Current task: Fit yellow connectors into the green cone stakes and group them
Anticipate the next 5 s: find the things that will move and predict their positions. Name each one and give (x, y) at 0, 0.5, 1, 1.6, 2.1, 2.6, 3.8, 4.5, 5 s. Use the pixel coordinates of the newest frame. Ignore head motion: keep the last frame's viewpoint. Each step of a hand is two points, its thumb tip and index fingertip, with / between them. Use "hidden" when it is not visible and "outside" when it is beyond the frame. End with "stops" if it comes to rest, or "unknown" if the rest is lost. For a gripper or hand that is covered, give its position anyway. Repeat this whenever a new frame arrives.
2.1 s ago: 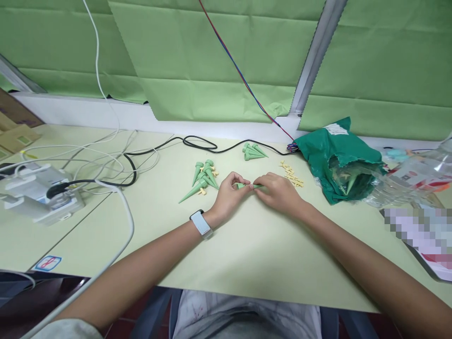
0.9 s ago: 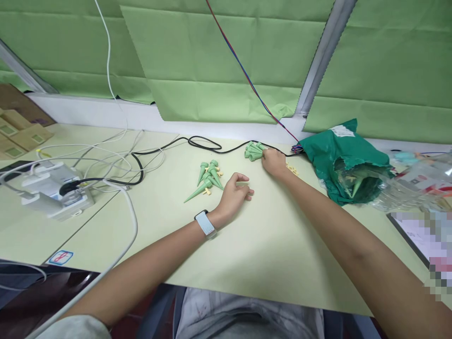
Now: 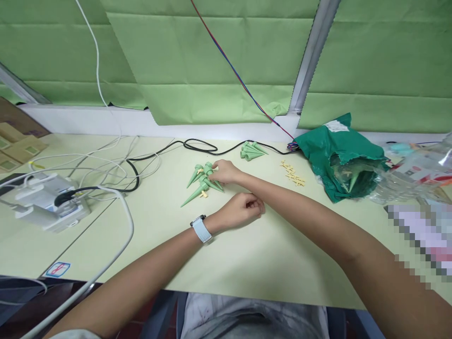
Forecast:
green cone stake: (210, 171) (254, 172) (254, 183) (250, 183) (252, 186) (251, 186) (250, 185) (247, 186) (246, 186)
yellow valve connector: hidden (259, 177) (257, 183) (257, 184) (259, 187) (259, 186) (258, 186) (261, 186) (291, 159)
left hand: (259, 211)/(263, 215) (249, 190)/(250, 193) (258, 186)/(248, 189) (255, 186)/(251, 189) (256, 188)/(253, 192) (256, 188)/(252, 192) stops
right hand: (210, 178)/(210, 172) (262, 177)/(262, 168) (261, 184)/(259, 173) (259, 184)/(258, 186) (257, 191)/(261, 189) (257, 188)/(259, 186) (256, 186)/(257, 187) (258, 186)/(258, 184) (292, 157)/(289, 156)

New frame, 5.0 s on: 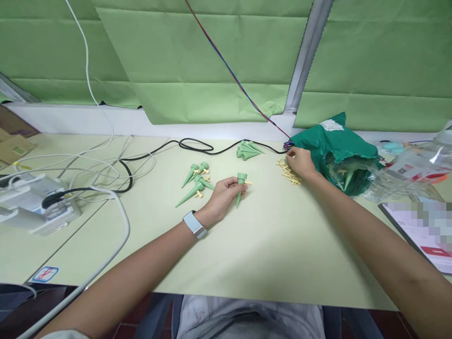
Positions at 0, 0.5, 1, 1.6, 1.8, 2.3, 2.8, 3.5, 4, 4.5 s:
green cone stake: (240, 186) (241, 185) (248, 189) (252, 190) (251, 188) (245, 187) (246, 187) (249, 173) (249, 164) (249, 154)
yellow connector pin: (249, 184) (248, 183) (255, 189) (259, 188) (260, 185) (285, 178) (290, 175) hidden hidden hidden
left hand: (248, 186)/(245, 188) (248, 186)/(245, 188) (258, 191)/(256, 189) (258, 189)/(256, 196) (256, 186)/(254, 190) (251, 185)/(250, 185) (252, 186)/(249, 187) (247, 186)/(237, 168) (243, 186)/(240, 170) (253, 211)/(265, 210)
right hand: (288, 156)/(285, 155) (290, 159)/(285, 155) (256, 192)/(255, 194) (261, 190)/(259, 194) (266, 183)/(266, 194) (288, 179)/(288, 180) (291, 176)/(289, 176) (259, 170)/(255, 171) unknown

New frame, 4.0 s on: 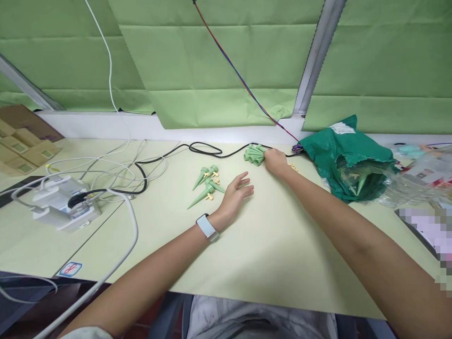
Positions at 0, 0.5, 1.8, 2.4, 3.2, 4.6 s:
green cone stake: (216, 186) (216, 186) (258, 193) (261, 200) stops
yellow valve connector: hidden hidden (262, 188) (266, 198) (266, 200) (267, 194)
left hand: (254, 189)/(250, 173) (265, 214)/(276, 214) (261, 190)/(258, 196) (268, 197)/(265, 203) (266, 198)/(264, 205) (268, 195)/(266, 201)

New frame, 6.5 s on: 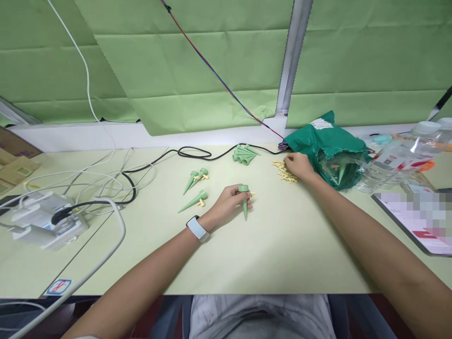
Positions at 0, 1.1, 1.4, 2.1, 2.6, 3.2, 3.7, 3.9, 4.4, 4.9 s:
green cone stake: (244, 198) (252, 200) (251, 199) (251, 198) (235, 182) (242, 190) (243, 190) (243, 190) (243, 188) (250, 163)
yellow connector pin: (252, 193) (256, 197) (257, 196) (258, 194) (277, 177) (295, 174) (292, 176) (291, 174) hidden hidden
left hand: (252, 194)/(251, 198) (257, 194)/(252, 192) (256, 192)/(252, 192) (257, 192)/(252, 190) (238, 176)/(233, 179) (246, 182)/(241, 185) (246, 182)/(242, 185) (247, 182)/(244, 188) (249, 187)/(241, 183) (239, 190)/(239, 182)
right hand: (286, 160)/(285, 163) (256, 196)/(257, 202) (256, 198)/(258, 201) (258, 193)/(258, 201) (276, 177)/(278, 182) (298, 172)/(297, 178) (301, 175)/(292, 175) (302, 173)/(292, 171) (251, 197)/(247, 196) (258, 161)/(255, 163)

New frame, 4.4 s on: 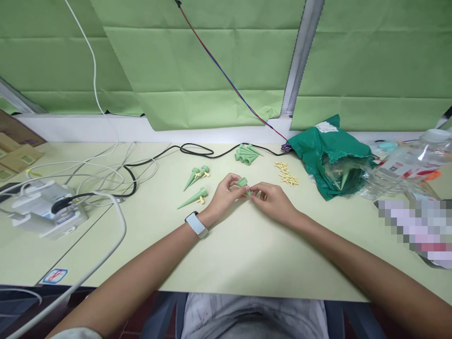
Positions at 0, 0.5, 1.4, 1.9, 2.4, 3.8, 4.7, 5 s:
green cone stake: (244, 186) (252, 162) stops
green cone stake: (194, 198) (194, 198) (190, 198) (240, 171) (242, 202) (248, 200) stops
yellow valve connector: (201, 200) (201, 200) (200, 200) (245, 181) (252, 199) stops
left hand: (250, 186)/(242, 182) (240, 189)/(240, 181) unknown
right hand: (251, 196)/(247, 195) (260, 161)/(257, 162) (201, 203)/(200, 197) (245, 182)/(242, 170) (256, 204)/(247, 187) (255, 196)/(255, 199) stops

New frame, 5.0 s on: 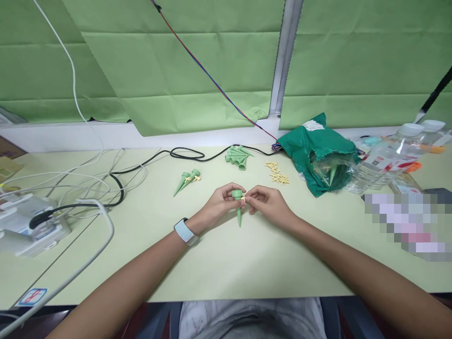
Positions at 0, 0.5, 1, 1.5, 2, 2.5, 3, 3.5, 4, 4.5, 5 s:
yellow valve connector: (244, 200) (246, 195) (247, 193) (248, 197) (247, 197) (249, 196) (251, 195) (275, 175) (279, 166) (278, 164) hidden
left hand: (247, 202)/(247, 194) (249, 200)/(250, 200) (248, 199)/(249, 203) (248, 199)/(249, 203) (249, 199)/(249, 202) (249, 199)/(249, 202) (248, 199)/(248, 201) (248, 198)/(246, 201) (247, 197)/(245, 200) (247, 197)/(245, 200) (250, 201)/(251, 203)
right hand: (245, 198)/(246, 200) (247, 195)/(247, 197) (247, 197)/(247, 194) (248, 195)/(250, 203) (249, 194)/(251, 202) (249, 197)/(250, 197) (248, 197)/(252, 194) (275, 171)/(277, 171) (278, 166)/(281, 166) (285, 165)/(278, 164) (248, 198)/(248, 197)

